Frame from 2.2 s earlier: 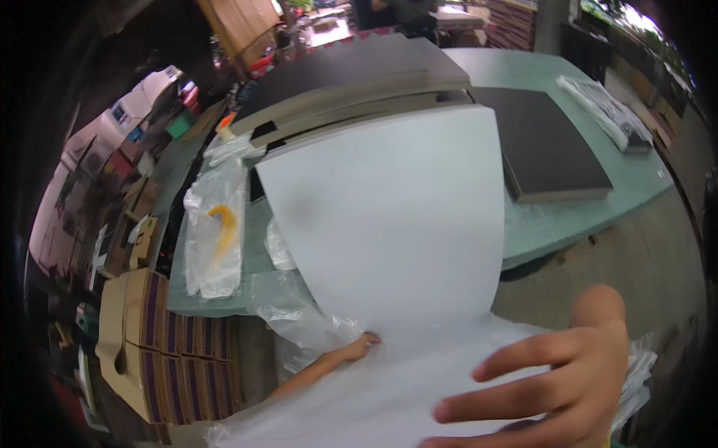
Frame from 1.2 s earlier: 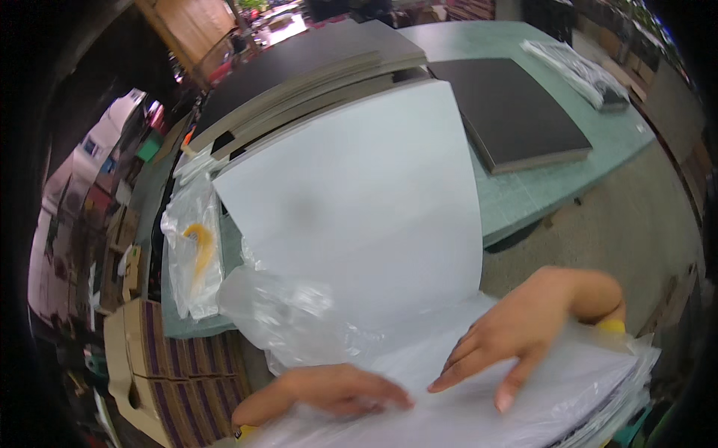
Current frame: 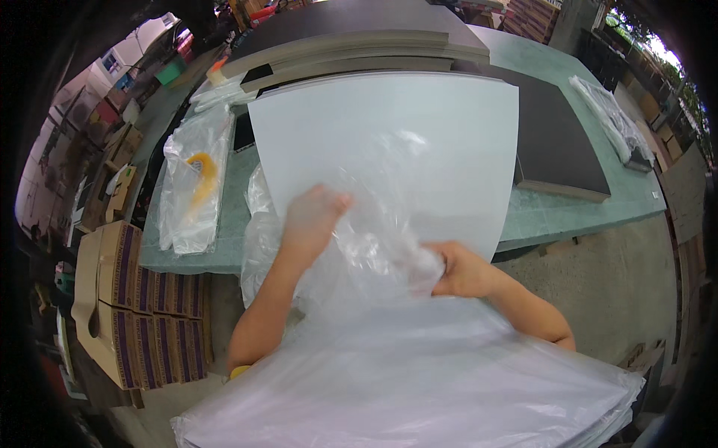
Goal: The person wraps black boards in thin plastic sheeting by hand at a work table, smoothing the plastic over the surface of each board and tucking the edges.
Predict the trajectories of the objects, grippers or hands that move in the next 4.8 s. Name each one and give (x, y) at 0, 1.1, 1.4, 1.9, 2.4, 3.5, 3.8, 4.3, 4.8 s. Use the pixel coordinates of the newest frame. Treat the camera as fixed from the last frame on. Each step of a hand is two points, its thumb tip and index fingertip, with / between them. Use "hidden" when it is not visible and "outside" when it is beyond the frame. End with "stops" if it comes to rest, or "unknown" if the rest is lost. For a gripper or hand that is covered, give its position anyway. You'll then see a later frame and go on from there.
white-and-black board: (390, 179) (390, 179) (390, 179) (390, 179) (390, 179) (390, 179) (390, 186) (436, 188) (407, 286)
clear plastic bag: (370, 230) (369, 231) (342, 204) (399, 260) (428, 296) (409, 144) (380, 118) (428, 113) (405, 286)
clear plastic bag: hidden (256, 285) (229, 255) (248, 238) (268, 257) (272, 265) (249, 214) (229, 224) (247, 239)
left hand: (343, 202)/(342, 200) (326, 231)/(319, 236) (385, 252)/(367, 217) (391, 256)/(403, 243) (325, 363)/(366, 359) (267, 230)/(267, 224) (233, 152)/(238, 105) (204, 149)/(205, 112) (307, 298)/(313, 298)
right hand: (419, 299)/(402, 260) (442, 201)/(443, 232) (451, 232)/(444, 235) (413, 331)/(392, 330) (479, 291)/(468, 275) (573, 122)/(567, 93) (536, 122)/(511, 85) (579, 137)/(564, 104) (457, 304)/(458, 297)

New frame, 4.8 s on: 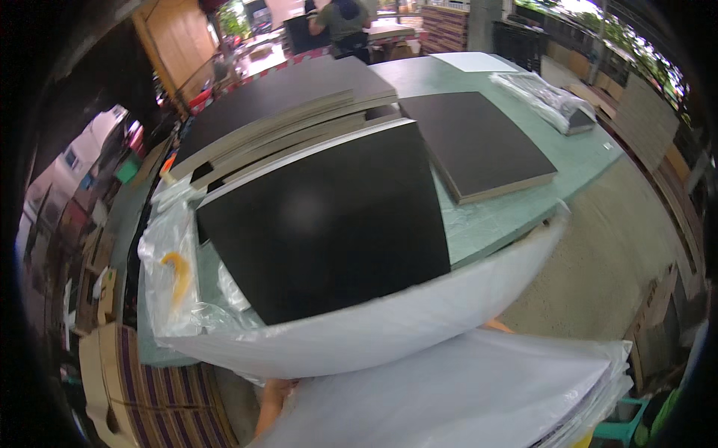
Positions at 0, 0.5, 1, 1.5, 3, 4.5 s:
white-and-black board: (387, 330) (375, 416) stops
clear plastic bag: (387, 330) (390, 410) (397, 390) (387, 414) stops
clear plastic bag: (230, 325) (247, 367) (262, 362) (328, 294) (337, 321) (340, 292)
left hand: (298, 365)/(304, 364) (273, 420)/(291, 411) (354, 373)/(360, 364) (322, 277)/(314, 254) (257, 291)/(257, 301) (310, 283)/(319, 282)
right hand: (442, 330)/(442, 324) (562, 268)/(535, 305) (425, 363)/(411, 358) (344, 300)/(335, 287) (377, 263)/(372, 272) (399, 288)/(391, 290)

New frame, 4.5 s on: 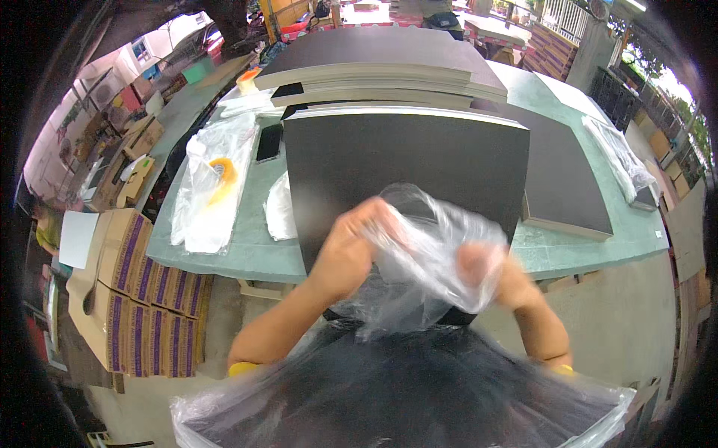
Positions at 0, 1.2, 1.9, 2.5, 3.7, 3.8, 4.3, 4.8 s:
white-and-black board: (406, 202) (406, 202) (406, 202) (406, 202) (413, 246) (440, 251) (410, 262) (401, 231)
clear plastic bag: (415, 258) (465, 193) (482, 247) (487, 264) (425, 212) (452, 187) (409, 262) (401, 231)
left hand: (392, 238)/(403, 240) (380, 302)/(388, 283) (363, 362)/(366, 347) (351, 362)/(338, 350) (239, 208)/(260, 167) (219, 191)/(226, 163) (310, 321)/(315, 316) (300, 298)/(305, 304)
right hand: (469, 275)/(461, 275) (550, 177)/(549, 146) (541, 185)/(535, 175) (613, 154)/(614, 141) (583, 217)/(584, 196) (600, 209)/(596, 194) (481, 321)/(477, 311) (478, 321)/(479, 311)

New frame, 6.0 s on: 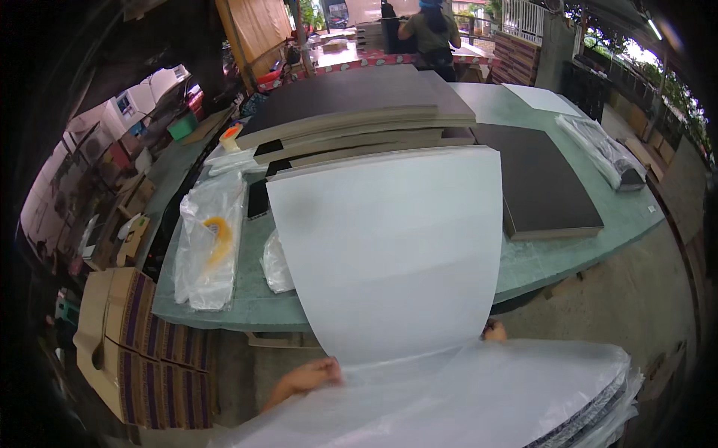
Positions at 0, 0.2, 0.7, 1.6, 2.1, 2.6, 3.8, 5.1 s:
white-and-black board: (432, 398) (426, 403) (420, 421) stops
clear plastic bag: (432, 398) (426, 403) (420, 421) stops
clear plastic bag: hidden hidden hidden (280, 244) (288, 248) (266, 231) (360, 309) (397, 302)
left hand: (337, 373)/(336, 375) (320, 355)/(321, 357) (267, 384)/(286, 382) (292, 256)/(292, 254) (299, 241)/(297, 237) (253, 178)/(263, 178) (235, 272)/(231, 268) (355, 318)/(350, 276)
right hand: (485, 330)/(483, 325) (481, 334)/(480, 330) (593, 309)/(572, 317) (440, 366)/(432, 361) (441, 366)/(435, 360) (441, 365)/(435, 359) (460, 295)/(451, 284) (457, 266)/(446, 260)

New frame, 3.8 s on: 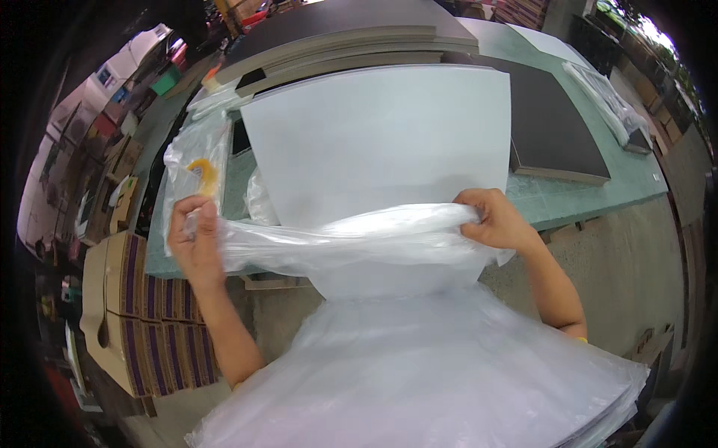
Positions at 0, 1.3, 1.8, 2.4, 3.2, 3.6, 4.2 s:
clear plastic bag: (353, 237) (396, 231) (365, 212) (344, 209) (418, 234) (434, 238) (393, 225)
clear plastic bag: hidden hidden hidden hidden (252, 302) (274, 305) (283, 256)
left hand: (212, 204)/(208, 200) (350, 250)/(344, 203) (345, 229)/(332, 214) (397, 233)/(384, 209) (208, 316)/(204, 306) (369, 301)/(366, 306) (310, 230)/(301, 210)
right hand: (467, 227)/(456, 214) (465, 192)/(452, 185) (434, 234)/(442, 232) (404, 223)/(405, 235) (544, 173)/(540, 184) (512, 180)/(505, 193) (501, 203)/(493, 214)

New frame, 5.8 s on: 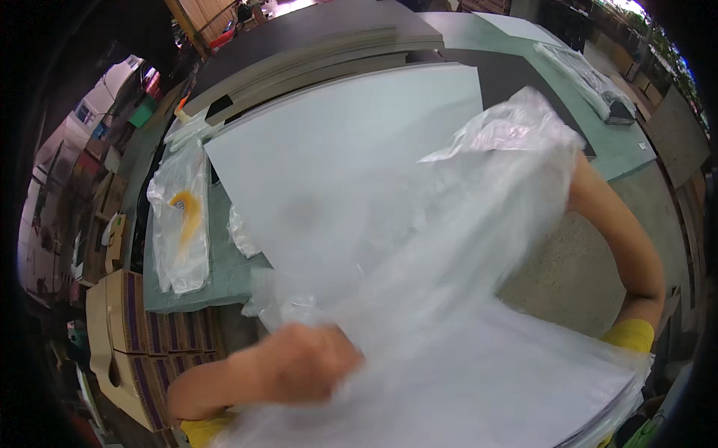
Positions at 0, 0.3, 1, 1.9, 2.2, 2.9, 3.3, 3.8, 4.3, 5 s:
white-and-black board: (353, 185) (353, 185) (353, 185) (333, 212) (382, 227) (413, 383) stops
clear plastic bag: (460, 230) (485, 218) (351, 242) (329, 144) (375, 206) (423, 361) (413, 375) (417, 385) stops
clear plastic bag: (280, 300) (280, 307) (262, 306) (233, 282) (249, 315) (292, 340) (274, 322) (344, 311) (356, 270) (387, 269)
left hand: (317, 351)/(328, 342) (347, 359)/(350, 352) (242, 270)/(242, 272) (199, 196)/(201, 152) (177, 230)/(184, 210) (307, 320)/(307, 315) (367, 369)/(383, 355) (392, 250)/(396, 242) (317, 230)/(313, 241) (375, 273)/(361, 275)
right hand: (516, 185)/(503, 161) (529, 136)/(523, 118) (500, 269)/(485, 255) (531, 107)/(506, 76) (552, 168)/(528, 134) (485, 258)/(485, 252) (475, 355)/(444, 354) (391, 318)/(380, 301) (433, 280)/(436, 269) (522, 385)/(495, 382)

